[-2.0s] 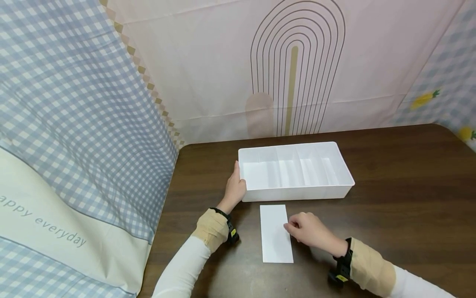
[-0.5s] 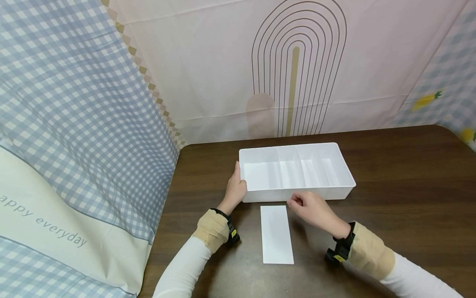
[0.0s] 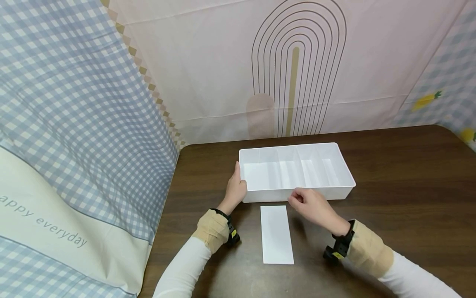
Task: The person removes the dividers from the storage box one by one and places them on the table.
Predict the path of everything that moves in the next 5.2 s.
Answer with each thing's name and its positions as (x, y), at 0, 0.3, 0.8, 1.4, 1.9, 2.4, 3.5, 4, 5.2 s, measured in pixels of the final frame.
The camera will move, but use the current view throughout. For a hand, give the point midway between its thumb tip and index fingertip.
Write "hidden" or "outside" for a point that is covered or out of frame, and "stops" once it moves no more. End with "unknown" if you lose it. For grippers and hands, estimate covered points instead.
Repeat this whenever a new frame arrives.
right hand: (292, 201) (292, 200) (292, 194) (290, 188) (290, 186) (289, 184) (286, 181) stops

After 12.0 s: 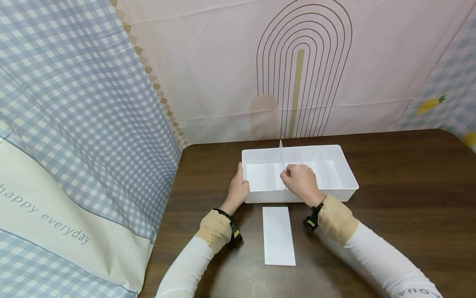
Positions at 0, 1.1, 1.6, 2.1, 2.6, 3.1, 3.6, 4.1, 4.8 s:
white plastic divider: (283, 165) (284, 162) (284, 160) (285, 158) (286, 159) (287, 161) (288, 165) (291, 169) (294, 176)
right hand: (291, 175) (292, 173) (294, 171) (297, 168) (299, 170) (301, 174) (303, 177) (306, 183) (311, 191)

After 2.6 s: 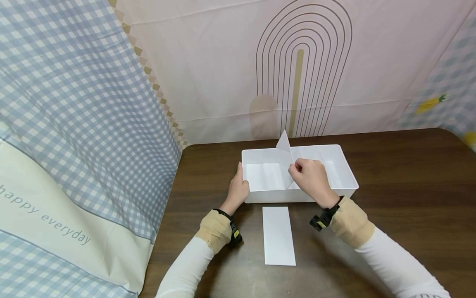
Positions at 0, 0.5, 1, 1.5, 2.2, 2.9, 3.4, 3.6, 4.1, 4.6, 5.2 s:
white plastic divider: (286, 159) (287, 161) (288, 165) (291, 169) (294, 176) (298, 183) (301, 186) (301, 188) (302, 194) (304, 200) (306, 206)
right hand: (299, 170) (301, 174) (303, 177) (306, 183) (310, 191) (316, 198) (319, 202) (322, 205) (323, 210) (325, 215) (326, 220)

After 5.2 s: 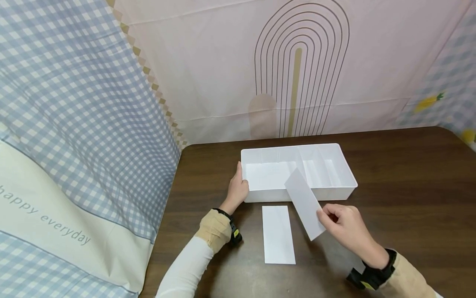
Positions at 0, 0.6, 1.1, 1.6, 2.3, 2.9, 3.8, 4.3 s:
white plastic divider: (306, 204) (306, 210) (308, 216) (308, 220) (310, 225) stops
right hand: (325, 218) (328, 223) (328, 226) (329, 228) (330, 233) (331, 236) (329, 241) (330, 244)

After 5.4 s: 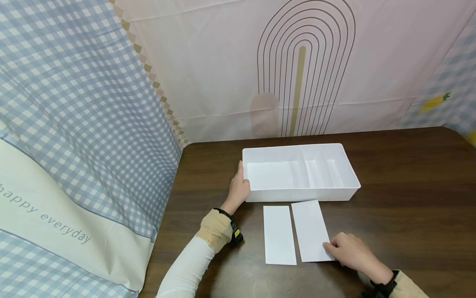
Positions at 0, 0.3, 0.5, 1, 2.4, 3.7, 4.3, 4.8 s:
right hand: (332, 251) (333, 253) (333, 253) (334, 251) (325, 237) (323, 222) (324, 214) (323, 206)

